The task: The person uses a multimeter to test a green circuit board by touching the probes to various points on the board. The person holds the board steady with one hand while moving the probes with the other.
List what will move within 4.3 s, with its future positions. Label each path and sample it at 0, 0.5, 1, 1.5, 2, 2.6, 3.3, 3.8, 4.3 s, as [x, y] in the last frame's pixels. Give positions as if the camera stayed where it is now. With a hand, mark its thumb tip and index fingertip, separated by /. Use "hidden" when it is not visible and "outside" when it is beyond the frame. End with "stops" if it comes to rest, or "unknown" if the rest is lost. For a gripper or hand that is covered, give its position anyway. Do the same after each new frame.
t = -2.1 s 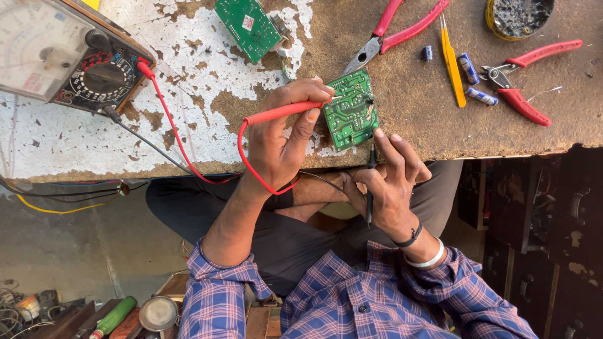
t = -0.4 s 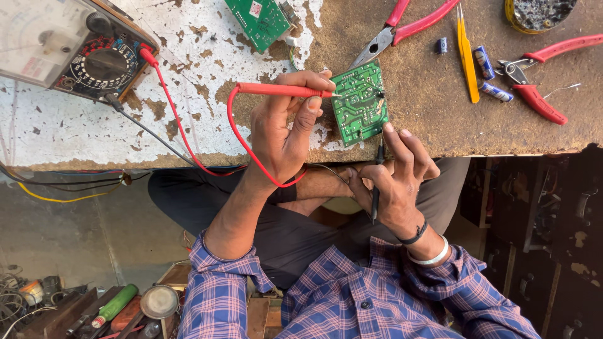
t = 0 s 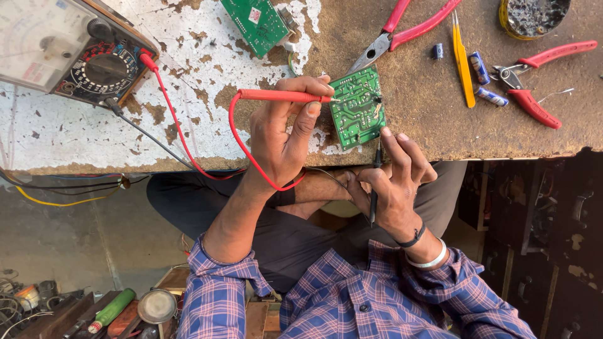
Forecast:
red multimeter probe: [282, 96] [281, 95] [285, 93] [290, 91] [290, 91] [284, 102] [287, 100] [294, 102] [294, 100]
right hand: [348, 175]/[364, 177] [349, 175]/[363, 177] [349, 173]/[365, 176] [351, 171]/[367, 174] [343, 164]/[361, 168] [337, 170]/[354, 173] [345, 172]/[361, 175] [342, 167]/[359, 171] [348, 174]/[364, 176]

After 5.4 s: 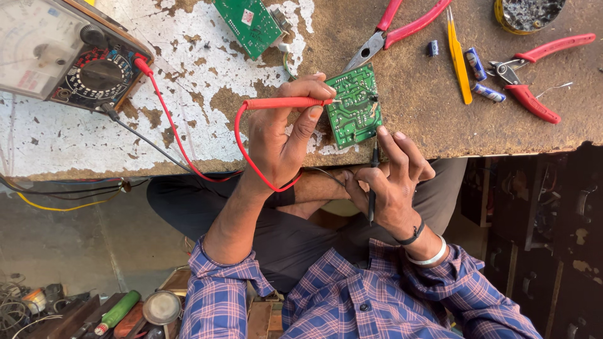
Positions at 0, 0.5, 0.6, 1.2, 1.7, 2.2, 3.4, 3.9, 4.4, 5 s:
red multimeter probe: [287, 103] [286, 103] [285, 103] [284, 103] [287, 103] [287, 104] [286, 103] [283, 101] [271, 94] [273, 93]
left hand: [320, 108]/[325, 93] [320, 107]/[325, 93] [319, 107]/[325, 93] [319, 107]/[325, 95] [319, 106]/[325, 93] [319, 108]/[324, 94] [319, 109]/[325, 96] [318, 108]/[322, 98] [302, 104]/[311, 94] [305, 106]/[313, 95]

